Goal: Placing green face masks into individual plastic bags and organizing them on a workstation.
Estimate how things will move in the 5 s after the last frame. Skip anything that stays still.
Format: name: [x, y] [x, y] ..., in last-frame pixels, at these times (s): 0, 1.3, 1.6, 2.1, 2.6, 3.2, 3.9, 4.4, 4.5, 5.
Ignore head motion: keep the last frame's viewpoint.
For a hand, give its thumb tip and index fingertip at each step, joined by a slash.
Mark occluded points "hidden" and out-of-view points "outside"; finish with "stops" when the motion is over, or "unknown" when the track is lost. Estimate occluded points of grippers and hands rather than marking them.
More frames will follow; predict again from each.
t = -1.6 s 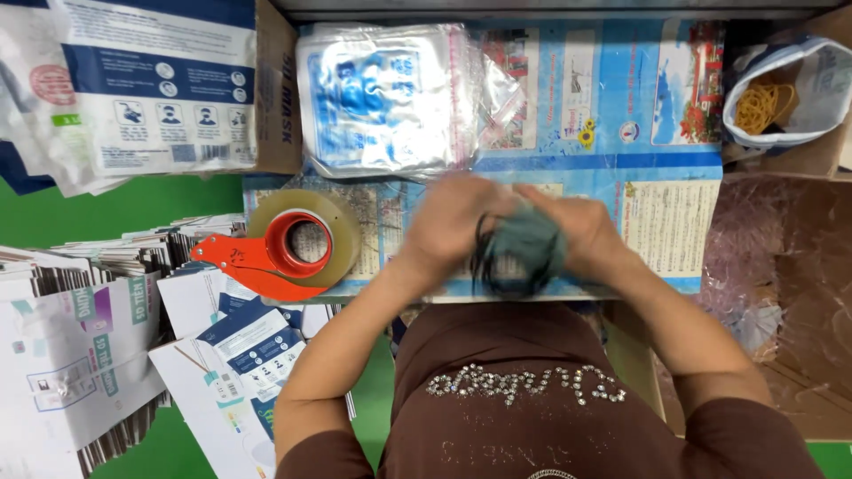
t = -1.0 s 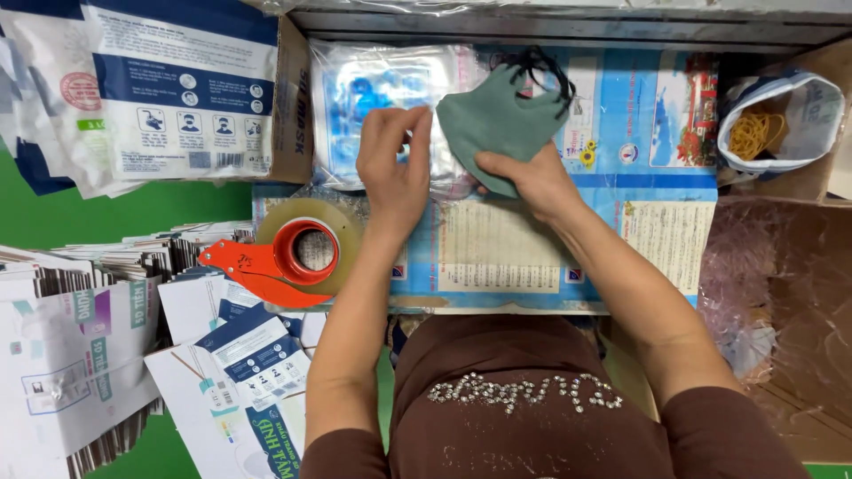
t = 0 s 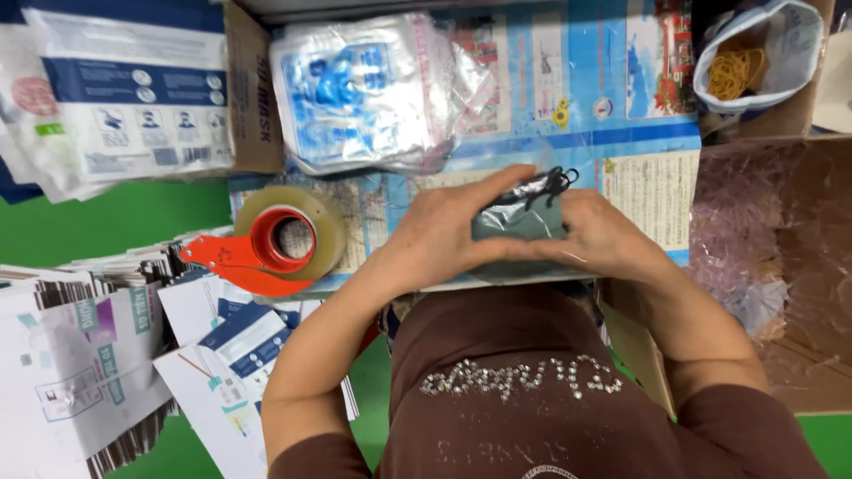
stack of green face masks: [522, 226] [539, 239] [537, 255] [514, 233] [554, 252] [549, 297] outside hidden hidden hidden
stack of green face masks: hidden hidden hidden hidden hidden hidden hidden outside outside [533, 175]
clear plastic bag: [519, 220] [532, 219] [533, 242] [514, 216] [555, 235] [550, 292] outside hidden hidden hidden
left hand: [526, 261]/[532, 181] [516, 229]/[517, 205] [525, 233]/[514, 153] [497, 213]/[499, 162] [524, 211]/[544, 188] [477, 247]/[489, 254] [242, 85]/[185, 67] [398, 186]/[398, 155] [415, 191]/[416, 159] [491, 190]/[511, 144]
right hand: [522, 254]/[521, 226] [666, 169]/[667, 163] [536, 167]/[541, 139] [719, 210]/[725, 195] [734, 238]/[739, 236] [625, 251]/[616, 253] [654, 8]/outside outside outside [558, 208]/[569, 117]

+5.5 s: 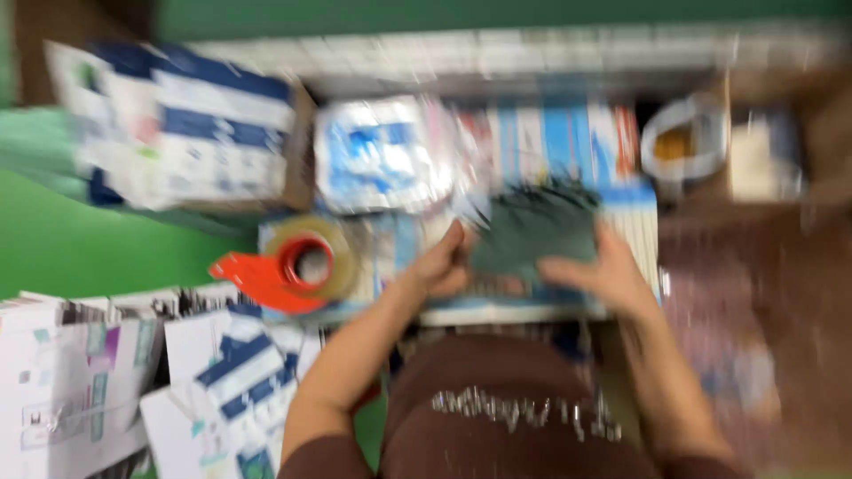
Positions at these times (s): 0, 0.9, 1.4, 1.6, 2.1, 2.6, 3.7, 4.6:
stack of green face masks: [532, 233] [514, 233] [493, 264] [497, 268] [483, 283] [488, 190] [476, 199] [488, 228]
clear plastic bag: hidden hidden hidden hidden [372, 162] [372, 162] [402, 182] [487, 226]
left hand: [464, 225]/[502, 230] [451, 223]/[499, 248] [491, 262]/[489, 225] [494, 272]/[497, 248] [483, 290]/[495, 255] [422, 197]/[423, 180] [436, 197]/[409, 134] [484, 230]/[469, 227]
right hand: [548, 271]/[562, 217] [529, 265]/[517, 228] [500, 263]/[500, 231] [498, 265]/[493, 235] [500, 275]/[490, 239] [486, 224]/[490, 194] [463, 240]/[467, 210] [504, 234]/[501, 220]

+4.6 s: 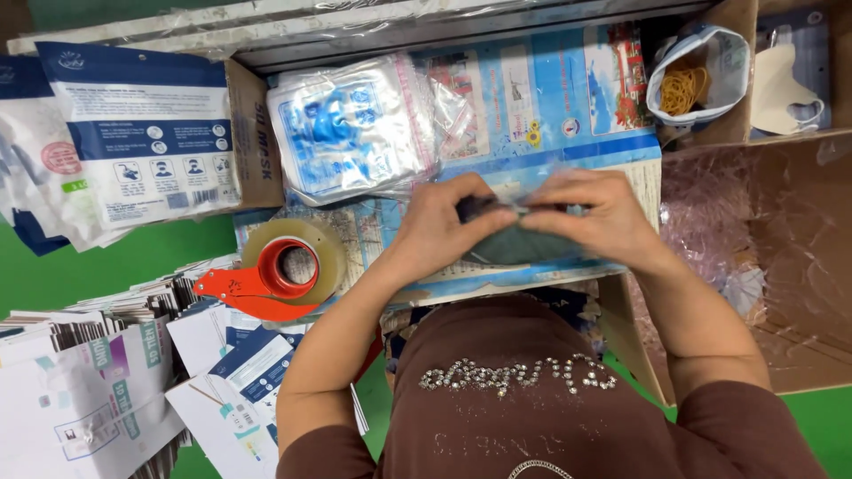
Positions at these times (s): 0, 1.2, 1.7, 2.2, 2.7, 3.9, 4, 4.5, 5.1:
stack of green face masks: [519, 236] [530, 281] [550, 250] [615, 280] [610, 311] outside hidden hidden hidden
stack of green face masks: hidden hidden hidden hidden hidden outside outside outside [566, 157]
clear plastic bag: [516, 229] [534, 258] [571, 220] [677, 258] [667, 307] outside outside hidden hidden
left hand: [510, 221]/[491, 214] [521, 268]/[516, 189] [528, 214]/[546, 196] [612, 226]/[623, 207] [556, 260]/[566, 265] [487, 144]/[483, 127] [537, 201]/[543, 195] [555, 209]/[561, 201] [540, 181]/[524, 159]
right hand: [533, 220]/[527, 203] [527, 198]/[529, 179] outside [647, 255]/[635, 218] [660, 254]/[657, 252] [594, 152]/[598, 132] [608, 86]/[633, 41] outside [587, 202]/[594, 131]

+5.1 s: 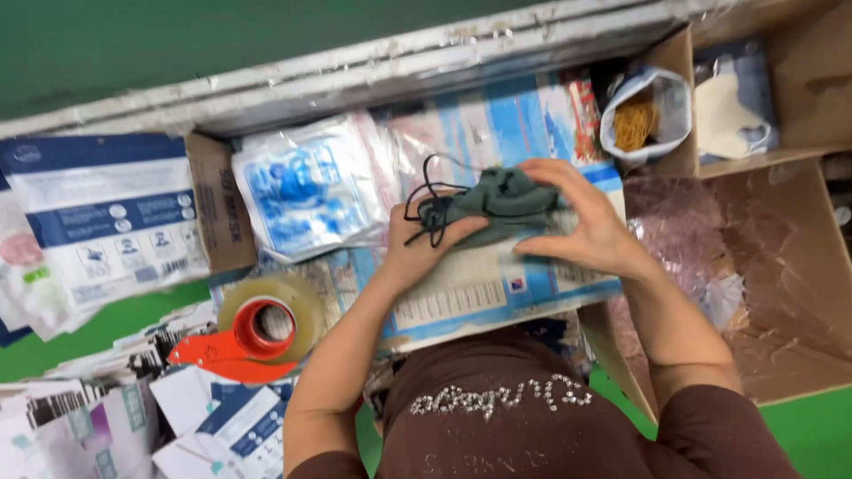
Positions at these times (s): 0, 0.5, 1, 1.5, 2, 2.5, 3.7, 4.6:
stack of green face masks: [493, 206] [646, 256] [505, 228] [486, 244] [498, 233] [498, 271] [430, 189] [464, 233]
clear plastic bag: hidden hidden hidden hidden [323, 175] [323, 175] [326, 193] [387, 244]
left hand: [480, 225]/[467, 202] [419, 260]/[454, 186] [486, 275]/[485, 220] [484, 281]/[479, 237] [481, 243]/[493, 237] [482, 264]/[499, 231] [378, 217]/[377, 205] [411, 242]/[372, 178]
right hand: [521, 247]/[519, 178] [563, 279]/[556, 212] [513, 256]/[526, 198] [497, 248]/[503, 197] [508, 276]/[504, 238] [497, 251]/[493, 221] [421, 210]/[418, 191] [455, 261]/[453, 229]

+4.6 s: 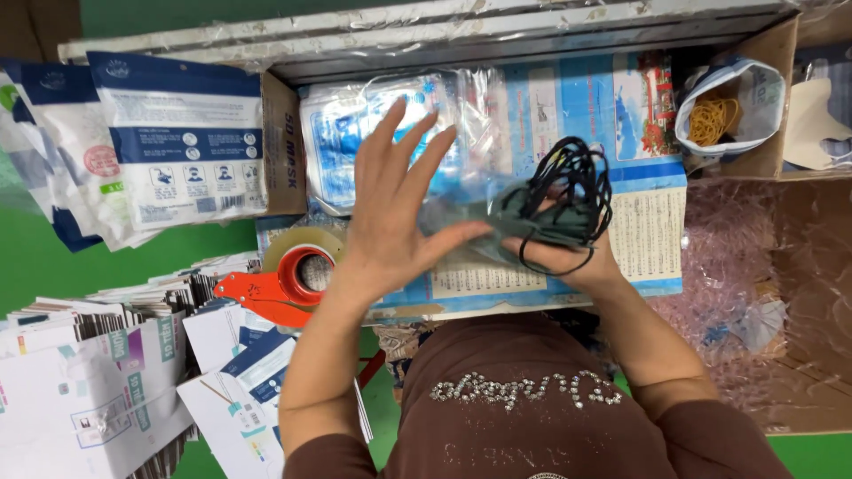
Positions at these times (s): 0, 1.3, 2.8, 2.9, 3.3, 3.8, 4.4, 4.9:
stack of green face masks: [532, 220] [530, 263] [588, 283] [591, 281] [595, 296] [564, 333] [541, 282] outside
clear plastic bag: [459, 220] [526, 245] [576, 269] [582, 268] [588, 283] [561, 332] [540, 277] outside
left hand: [488, 220]/[460, 150] [511, 247]/[504, 238] [533, 263]/[543, 249] [537, 260]/[546, 247] [544, 274]/[558, 259] [484, 298]/[490, 306] [461, 264]/[447, 259] [388, 161]/[376, 136]
right hand: [512, 247]/[514, 215] [628, 208]/[638, 201] [744, 282]/[733, 263] [687, 318]/[702, 305] [666, 284]/[668, 267] [603, 303]/[601, 295] [626, 232]/[628, 206] unknown

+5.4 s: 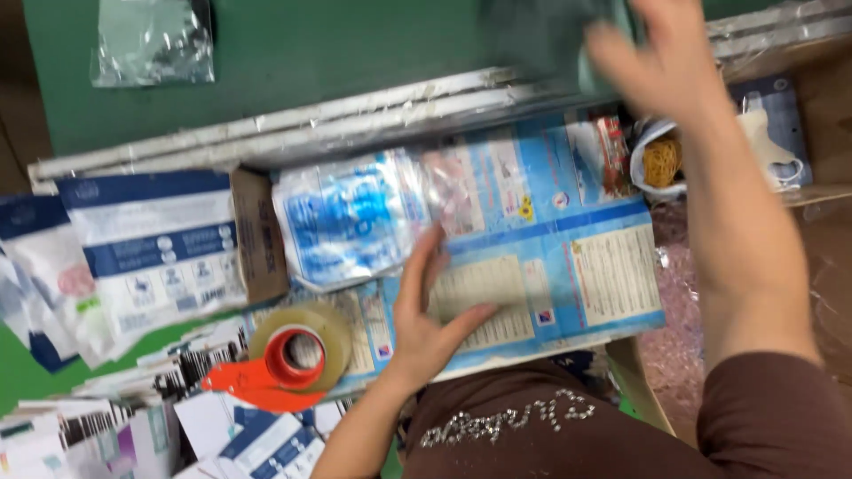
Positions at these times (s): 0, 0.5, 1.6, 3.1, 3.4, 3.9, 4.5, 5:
stack of green face masks: hidden [512, 281] [527, 328] [413, 179] [412, 180] [429, 165] [410, 189] [422, 200]
clear plastic bag: hidden [351, 217] [351, 217] [337, 221] [338, 219] [338, 210] [329, 224] [333, 235]
left hand: [486, 301]/[438, 237] [517, 322]/[496, 252] [500, 316]/[522, 299] [358, 204]/[356, 206] [360, 207]/[348, 201] [339, 201]/[336, 205] [330, 206]/[328, 207] [350, 215]/[349, 214]

